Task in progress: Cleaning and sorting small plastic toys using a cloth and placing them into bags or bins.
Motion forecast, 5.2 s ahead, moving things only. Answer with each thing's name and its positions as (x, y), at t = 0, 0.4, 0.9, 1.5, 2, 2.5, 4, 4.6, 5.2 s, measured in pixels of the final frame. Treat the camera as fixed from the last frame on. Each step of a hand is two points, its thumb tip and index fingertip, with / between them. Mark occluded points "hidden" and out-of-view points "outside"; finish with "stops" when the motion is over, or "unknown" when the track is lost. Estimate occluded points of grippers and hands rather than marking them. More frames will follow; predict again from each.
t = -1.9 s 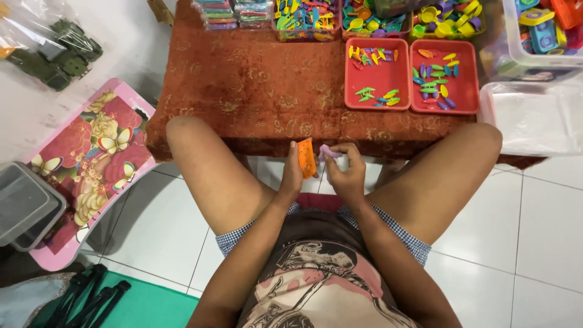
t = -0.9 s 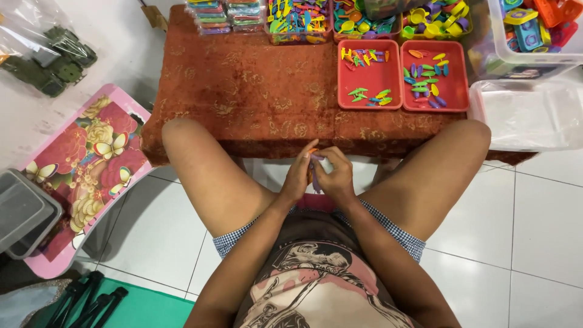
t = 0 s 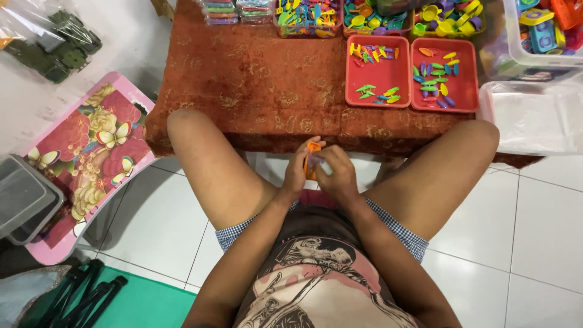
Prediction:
orange toy stove: (312, 159) (308, 159) (307, 157) (303, 153) (301, 154) (307, 159) (309, 159) (307, 158) (309, 163)
purple and white cloth: (315, 161) (318, 162) (317, 166) (305, 182) (319, 179) (308, 162) (309, 164) (311, 171) (315, 169)
left hand: (305, 148)/(317, 137) (302, 143)/(310, 135) (299, 144)/(310, 136) (294, 146)/(308, 135) (287, 141)/(303, 132) (293, 140)/(315, 140) (290, 139)/(317, 140) (285, 142)/(309, 138) (289, 143)/(316, 143)
right hand: (316, 163)/(312, 156) (318, 162)/(315, 156) (313, 167)/(313, 162) (302, 170)/(299, 169) (315, 164)/(315, 162) (313, 168)/(302, 168) (313, 169)/(305, 168) stops

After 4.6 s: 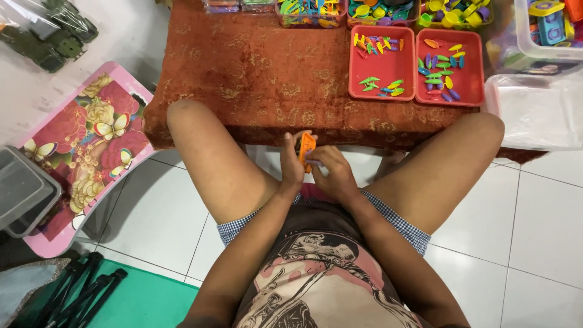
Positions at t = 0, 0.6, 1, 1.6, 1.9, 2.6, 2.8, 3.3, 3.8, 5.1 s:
purple and white cloth: (312, 163) (316, 161) (309, 162) hidden hidden (317, 146) hidden hidden hidden (319, 146)
left hand: (285, 133)/(309, 130) (289, 135)/(317, 135) (280, 133)/(308, 130) (293, 135)/(314, 134) (299, 137)/(316, 133) (304, 138)/(318, 138) (305, 136)/(320, 143) (301, 136)/(315, 135) (306, 138)/(319, 133) (307, 138)/(317, 128)
right hand: (312, 161)/(306, 160) (313, 157)/(308, 157) (310, 164)/(304, 165) (314, 156)/(309, 154) (316, 152)/(311, 152) (315, 150)/(312, 144) (313, 151)/(310, 146) (314, 150)/(311, 145) (316, 149)/(312, 144) (318, 150)/(318, 143)

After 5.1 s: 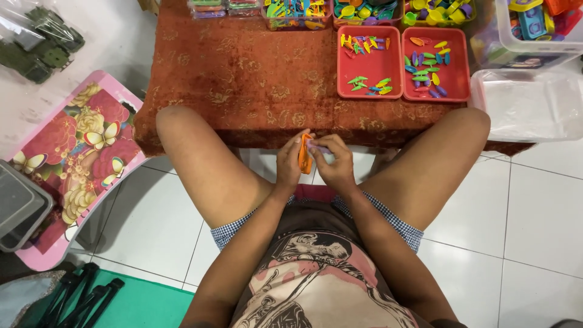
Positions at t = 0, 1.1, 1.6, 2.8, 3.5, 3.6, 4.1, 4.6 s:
orange toy stove: (304, 154) (306, 154) (306, 151) (311, 161) (308, 144) (307, 145) (304, 137) (324, 47)
purple and white cloth: (311, 146) (313, 150) (316, 155) (321, 151) (313, 159) (313, 160) (320, 124) (341, 38)
left hand: (298, 138)/(308, 128) (300, 142)/(308, 132) (302, 141)/(308, 131) (309, 143)/(317, 134) (301, 141)/(312, 130) (301, 142)/(310, 131) (299, 119)/(309, 113) (338, 56)/(332, 21)
right hand: (310, 150)/(309, 143) (313, 151)/(310, 146) (310, 158)/(309, 152) (313, 150)/(310, 145) (302, 161)/(303, 156) (302, 159)/(302, 155) (313, 130)/(312, 121) (331, 35)/(332, 23)

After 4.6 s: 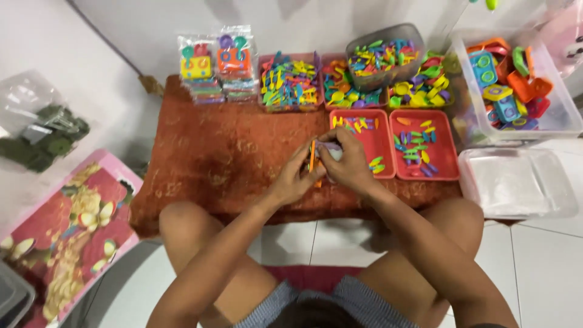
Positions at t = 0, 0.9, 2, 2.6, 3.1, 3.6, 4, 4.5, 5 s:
orange toy stove: (314, 162) (309, 160) (301, 147) (302, 145) (300, 150) stops
purple and white cloth: (330, 152) (320, 153) (309, 164) (311, 169) (311, 162) (314, 158) (312, 158) (312, 161) (319, 154)
left hand: (328, 171)/(321, 139) (300, 135)/(323, 139) (287, 139)/(308, 130) (290, 141)/(307, 125) (288, 145)/(307, 126) (285, 146)/(305, 129) (288, 144)/(308, 132) (291, 147)/(307, 132) (288, 146)/(305, 128)
right hand: (320, 149)/(321, 140) (314, 153)/(309, 148) (302, 167)/(296, 161) (301, 166)/(300, 160) (307, 163)/(301, 157) (306, 160)/(303, 155) (307, 161)/(304, 155) (307, 161)/(303, 155) (312, 154)/(311, 148)

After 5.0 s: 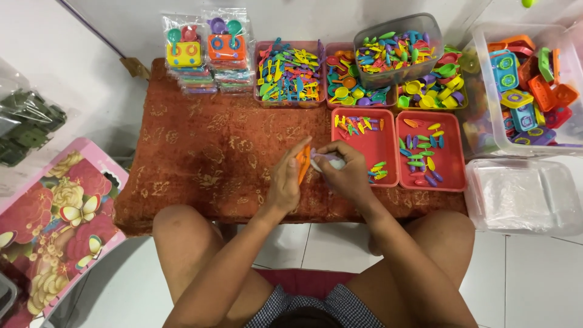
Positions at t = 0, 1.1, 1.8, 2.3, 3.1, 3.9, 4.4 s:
orange toy stove: (303, 164) (279, 147) (294, 149) (297, 152) (294, 151) hidden hidden
purple and white cloth: (326, 161) (392, 267) (348, 159) (322, 156) (319, 150) (297, 146) (292, 162)
left hand: (293, 158)/(312, 135) (260, 139)/(276, 121) (272, 137)/(286, 143) (269, 140)/(294, 148) (278, 142)/(296, 136) (291, 148)/(297, 138) (275, 141)/(288, 146)
right hand: (318, 161)/(318, 154) (376, 251)/(411, 272) (342, 148)/(349, 143) (315, 151)/(316, 145) (322, 145)/(322, 143) (300, 166)/(295, 138) (300, 162)/(294, 184)

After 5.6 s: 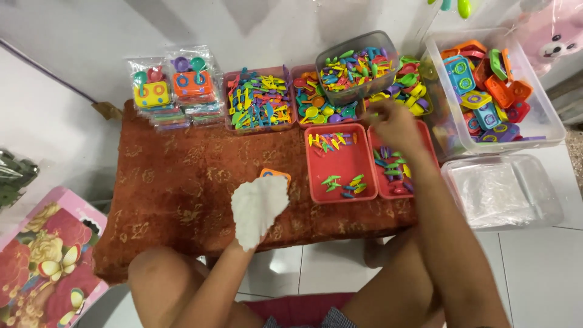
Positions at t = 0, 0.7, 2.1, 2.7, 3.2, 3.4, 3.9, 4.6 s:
purple and white cloth: (258, 209) (276, 203) (273, 189) (274, 198) (281, 203) (285, 198) (271, 202) (279, 206)
small purple toy pot: hidden (390, 88) (270, 178) (279, 185) (288, 191) hidden hidden hidden
left hand: (272, 169)/(274, 157) (234, 163)/(240, 156) (249, 187)/(260, 188) (270, 185)/(276, 180) (277, 186)/(279, 181) (273, 187)/(277, 179) (281, 181)/(284, 178) (286, 173)/(288, 174)
right hand: (373, 119)/(369, 111) (386, 96)/(391, 82) (308, 173)/(301, 172) (275, 190)/(282, 190) (293, 181)/(293, 195) (287, 188)/(291, 197) (276, 200)/(282, 201) (285, 185)/(292, 196)

